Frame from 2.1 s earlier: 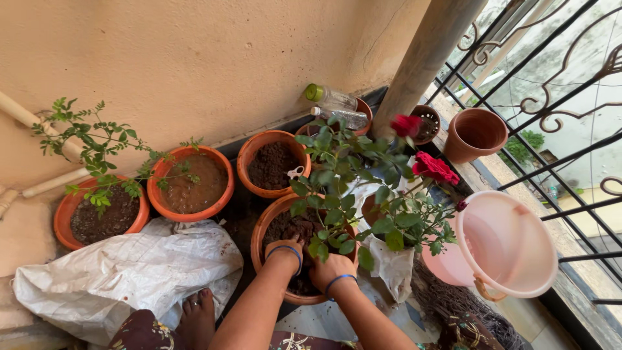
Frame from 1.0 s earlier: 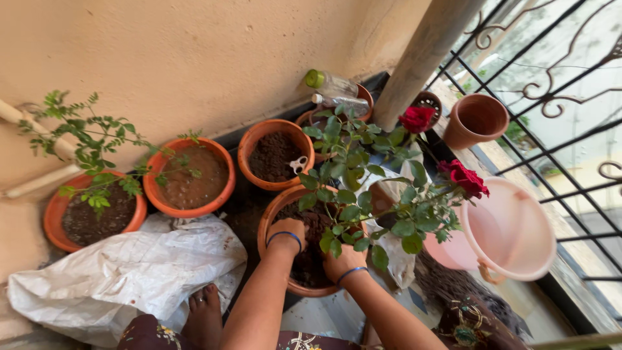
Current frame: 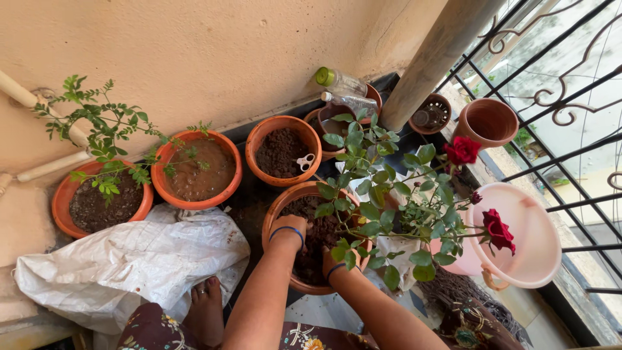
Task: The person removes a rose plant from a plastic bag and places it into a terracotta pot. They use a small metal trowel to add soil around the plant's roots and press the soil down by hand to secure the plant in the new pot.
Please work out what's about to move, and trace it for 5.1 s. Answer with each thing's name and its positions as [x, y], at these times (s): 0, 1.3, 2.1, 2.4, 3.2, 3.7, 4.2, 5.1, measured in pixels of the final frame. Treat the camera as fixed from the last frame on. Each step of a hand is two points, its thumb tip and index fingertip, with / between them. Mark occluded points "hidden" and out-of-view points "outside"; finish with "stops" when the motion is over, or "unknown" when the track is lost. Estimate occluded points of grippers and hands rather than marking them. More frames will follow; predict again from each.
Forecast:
rose plant with red flowers: [391, 202] [390, 189] [383, 181] [380, 185] [389, 187] [386, 182] [394, 179] [384, 184]
left hand: [298, 245]/[304, 230] [308, 232]/[306, 230] [288, 253]/[295, 249] [292, 251]/[294, 252] [293, 247]/[295, 247] stops
right hand: [327, 256]/[327, 249] [336, 256]/[336, 249] [306, 254]/[315, 230] [302, 256]/[318, 221] [316, 263]/[323, 263] [305, 235]/[330, 208] [304, 236]/[314, 214] [322, 249]/[320, 223]

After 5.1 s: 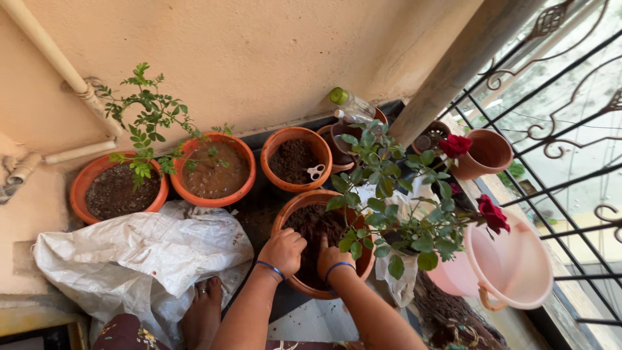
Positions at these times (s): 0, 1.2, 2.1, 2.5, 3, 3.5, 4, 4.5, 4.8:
rose plant with red flowers: [389, 196] [401, 201] [392, 201] [382, 187] [364, 186] [296, 163] [311, 180] [292, 174] [298, 179]
left hand: [299, 248]/[300, 249] [300, 249]/[301, 251] [300, 248]/[302, 247] [299, 246]/[301, 248] [297, 247]/[300, 247] [319, 246]/[321, 232] [318, 250]/[318, 234] [319, 248]/[316, 238] [315, 249]/[310, 242]
right hand: [325, 256]/[325, 231] [332, 265]/[332, 265] [333, 270]/[325, 252] [334, 262]/[333, 258] [323, 263]/[317, 243] [327, 260]/[326, 234] [347, 236]/[339, 235] [349, 243]/[349, 243] [349, 244]/[347, 243]

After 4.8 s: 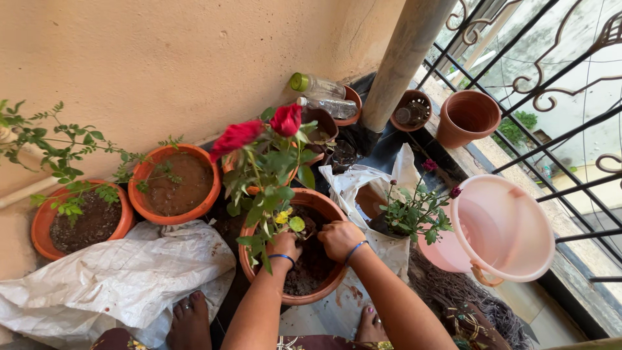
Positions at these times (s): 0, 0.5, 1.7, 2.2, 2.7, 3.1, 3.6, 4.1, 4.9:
rose plant with red flowers: [270, 180] [251, 177] [273, 181] [281, 187] [276, 184] [292, 195] [277, 185] [275, 186] [277, 181]
left hand: [298, 250]/[293, 243] [296, 245]/[293, 242] [296, 244]/[297, 238] [300, 244]/[302, 233] [299, 246]/[300, 234] [298, 242]/[297, 231] [301, 239]/[295, 239] [298, 233]/[283, 221] [298, 245]/[297, 232]
right hand: [326, 242]/[325, 242] [318, 234]/[309, 213] [312, 244]/[313, 241] [330, 231]/[327, 227] [312, 245]/[311, 240] [318, 246]/[317, 244] [333, 249]/[322, 243] [342, 248]/[333, 243] [338, 240]/[327, 236]

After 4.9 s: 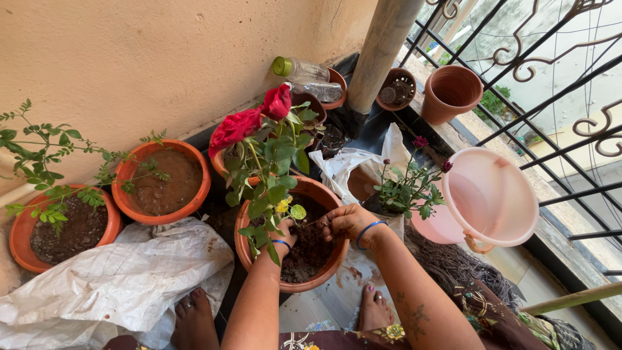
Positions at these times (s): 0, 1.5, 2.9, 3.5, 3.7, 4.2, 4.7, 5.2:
rose plant with red flowers: [266, 173] [280, 178] [267, 172] [268, 175] [277, 183] [273, 188] [263, 195] [268, 181]
small muddy root piece: [317, 226] [322, 221] [355, 194] [340, 162] [326, 129] [364, 106] [373, 82] hidden
left hand: [294, 236]/[291, 223] [290, 216]/[292, 222] [293, 237]/[288, 226] stops
right hand: [335, 228]/[324, 224] [337, 220]/[329, 222] [371, 191]/[359, 185] [349, 149]/[343, 149] [331, 114]/[329, 111] [368, 101]/[365, 98] [377, 86]/[369, 82] [313, 241]/[310, 224]

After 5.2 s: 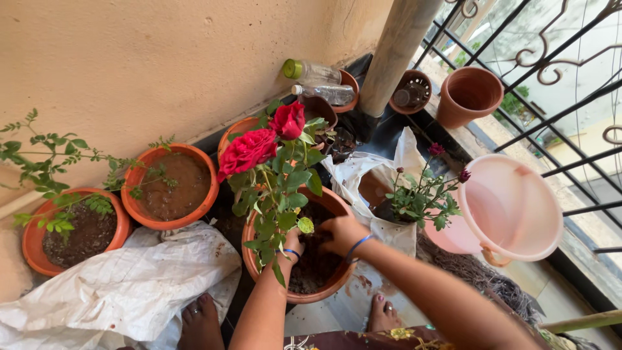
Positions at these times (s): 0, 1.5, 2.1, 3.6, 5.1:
rose plant with red flowers: [278, 185] [277, 184] [266, 178] [288, 180] [257, 167]
left hand: [304, 242]/[307, 229] [303, 241]/[300, 229] [304, 244]/[299, 231] [272, 254]/[275, 251] [274, 259]/[273, 262]
right hand: [322, 249]/[320, 232] [335, 222]/[337, 227] [346, 229]/[340, 219] [308, 296]/[310, 288] [288, 279]/[286, 271]

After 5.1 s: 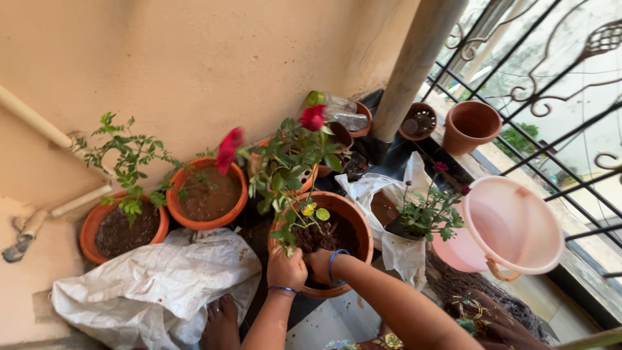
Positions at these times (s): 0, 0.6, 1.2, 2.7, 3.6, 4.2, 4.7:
left hand: [299, 256]/[297, 259] [300, 256]/[302, 254] [297, 256]/[300, 252] [301, 257]/[303, 257] [300, 257]/[301, 260] [301, 258]/[301, 260] [307, 252]/[306, 230]
right hand: [308, 279]/[307, 273] [355, 250]/[346, 248] [351, 221]/[349, 214] [339, 229]/[334, 220] [330, 261]/[331, 255] [329, 264]/[324, 262] [332, 256]/[338, 254]

